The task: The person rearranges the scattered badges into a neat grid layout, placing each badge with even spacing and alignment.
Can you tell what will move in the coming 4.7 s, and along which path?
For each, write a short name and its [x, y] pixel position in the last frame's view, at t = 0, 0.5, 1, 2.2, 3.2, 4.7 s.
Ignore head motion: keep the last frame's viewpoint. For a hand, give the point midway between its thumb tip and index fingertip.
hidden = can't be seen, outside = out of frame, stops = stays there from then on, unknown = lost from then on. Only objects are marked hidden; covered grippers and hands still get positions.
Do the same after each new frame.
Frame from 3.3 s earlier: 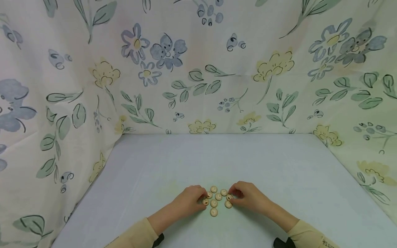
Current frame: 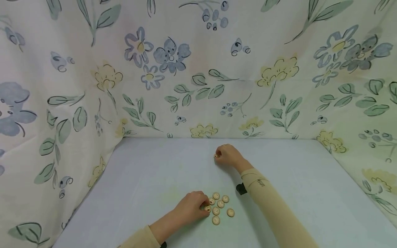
right hand: [217, 157] [216, 157] [217, 158] [226, 170] [230, 206] [228, 216]

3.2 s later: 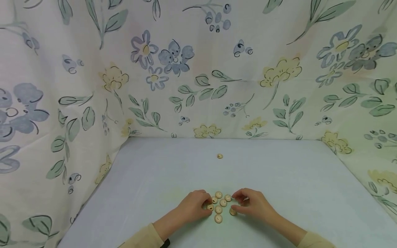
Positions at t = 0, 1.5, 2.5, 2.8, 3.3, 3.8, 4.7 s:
round wooden badge: [233, 211] [233, 211] [235, 195] [237, 181] [236, 166] [235, 159] [234, 157]
right hand: [232, 204] [231, 215] [233, 198] [235, 184] [235, 167] [234, 160] [233, 158]

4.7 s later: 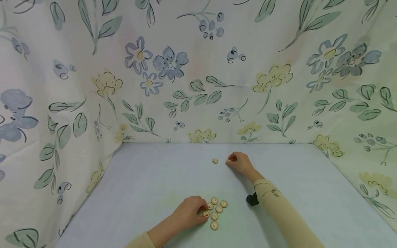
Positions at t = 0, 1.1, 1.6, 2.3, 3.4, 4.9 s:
round wooden badge: [224, 204] [224, 204] [224, 204] [224, 204] [224, 203] [227, 197]
right hand: [229, 162] [230, 164] [230, 177] [226, 202] [223, 206] [227, 198]

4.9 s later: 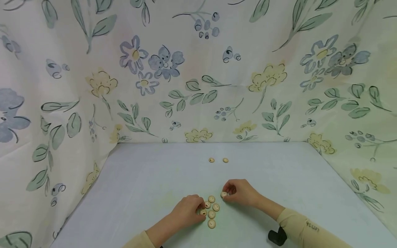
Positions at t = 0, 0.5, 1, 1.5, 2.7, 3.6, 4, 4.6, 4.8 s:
round wooden badge: [224, 195] [236, 173] [242, 162] stops
right hand: [224, 196] [235, 175] [243, 163] [243, 161] [243, 161] [239, 167] [233, 178] [225, 196] [222, 204]

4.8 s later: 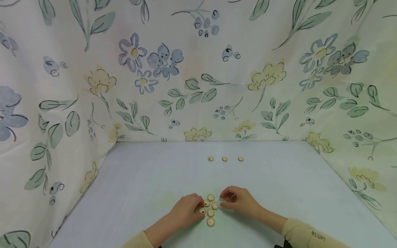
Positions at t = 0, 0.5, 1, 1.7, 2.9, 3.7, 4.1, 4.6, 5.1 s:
round wooden badge: [215, 205] [215, 205] [215, 206] [215, 203] [211, 173] stops
right hand: [221, 203] [215, 208] [214, 208] [215, 206] [211, 174] stops

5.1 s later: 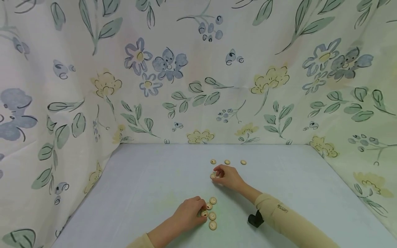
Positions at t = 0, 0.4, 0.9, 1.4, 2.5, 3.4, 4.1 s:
round wooden badge: [213, 200] [213, 200] [213, 200] [213, 200] [213, 200] [222, 190] [228, 176]
right hand: [213, 177] [215, 184] [215, 200] [213, 203] [212, 203] [221, 192] [228, 179]

